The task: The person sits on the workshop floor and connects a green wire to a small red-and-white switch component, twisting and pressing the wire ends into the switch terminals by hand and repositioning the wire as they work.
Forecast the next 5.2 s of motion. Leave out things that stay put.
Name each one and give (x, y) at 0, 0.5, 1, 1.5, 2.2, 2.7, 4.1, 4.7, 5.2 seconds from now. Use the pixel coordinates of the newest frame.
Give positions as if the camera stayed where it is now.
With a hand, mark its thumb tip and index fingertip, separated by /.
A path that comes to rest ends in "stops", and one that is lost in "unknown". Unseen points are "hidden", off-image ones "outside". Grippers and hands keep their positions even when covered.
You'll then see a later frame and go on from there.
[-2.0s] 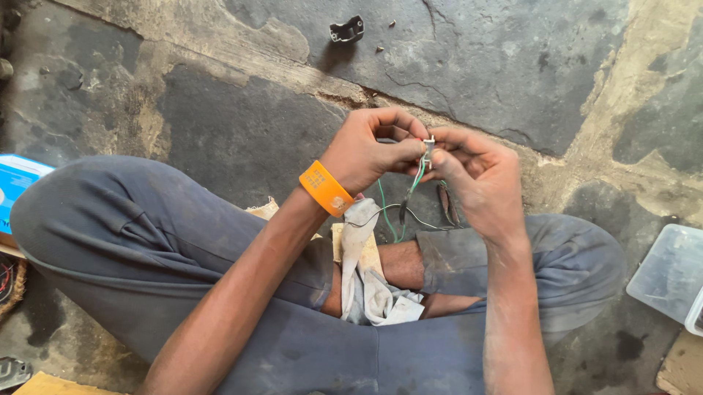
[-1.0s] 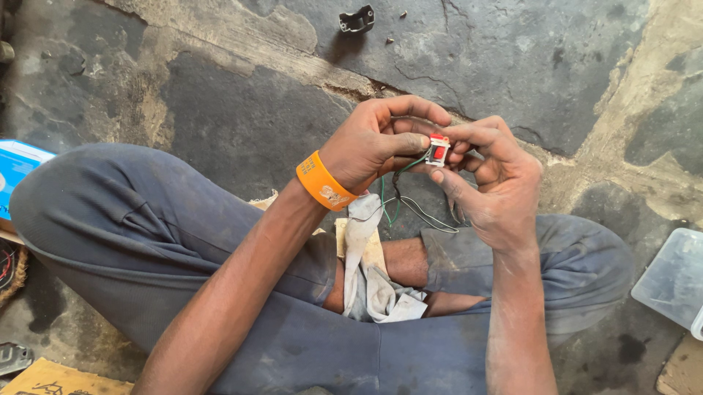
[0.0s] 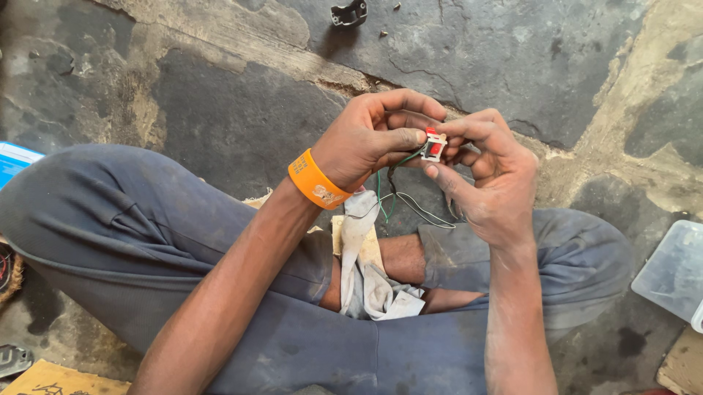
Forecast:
red-and-white switch with attached wires: (434, 146) (426, 132) (422, 136) (442, 129) stops
left hand: (422, 137)/(438, 115) (413, 138)/(421, 113) (421, 151)/(430, 118) (433, 122)/(437, 117) (433, 133)/(435, 121) (436, 128)/(438, 119) (442, 139)/(432, 127) (442, 140)/(432, 128) (437, 134)/(433, 125)
right hand: (428, 171)/(439, 129) (442, 146)/(439, 119) (438, 145)/(434, 123) (441, 147)/(452, 121) (448, 141)/(450, 115) (454, 138)/(460, 112) stops

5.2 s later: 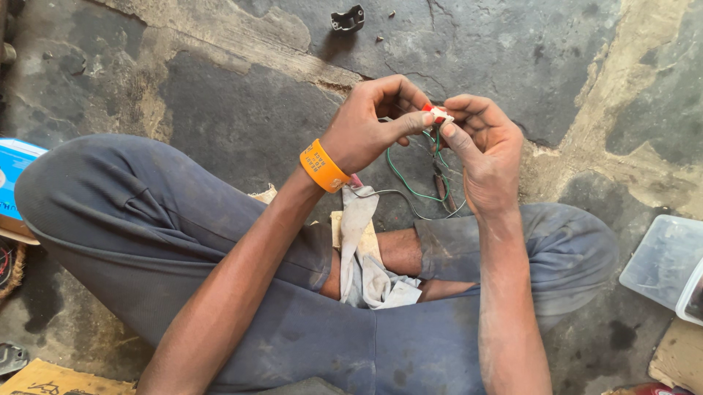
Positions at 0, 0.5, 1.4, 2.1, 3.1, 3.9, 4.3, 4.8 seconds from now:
red-and-white switch with attached wires: (438, 114) (435, 115) (427, 123) (436, 125) (438, 127) (441, 126) (442, 126) (434, 118)
left hand: (430, 119)/(427, 113) (420, 106)/(433, 108) (419, 112)/(438, 114) (431, 124)/(446, 115) (432, 130)/(454, 114) (433, 133)/(455, 110) (435, 132)/(455, 109) (438, 135)/(439, 106)
right hand: (446, 126)/(450, 103) (449, 126)/(454, 100) (444, 127)/(445, 110) (457, 125)/(452, 115) (456, 128)/(455, 118) (462, 128)/(461, 119) (463, 129)/(461, 117) (453, 125)/(444, 111)

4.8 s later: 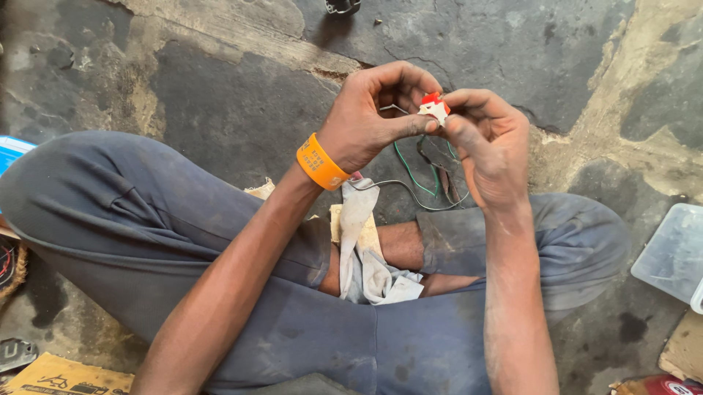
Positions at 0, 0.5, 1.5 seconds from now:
left hand: (438, 126)/(440, 95) (434, 113)/(444, 96) (424, 100)/(438, 89)
right hand: (454, 115)/(445, 99) (462, 103)/(442, 104) (449, 110)/(441, 100)

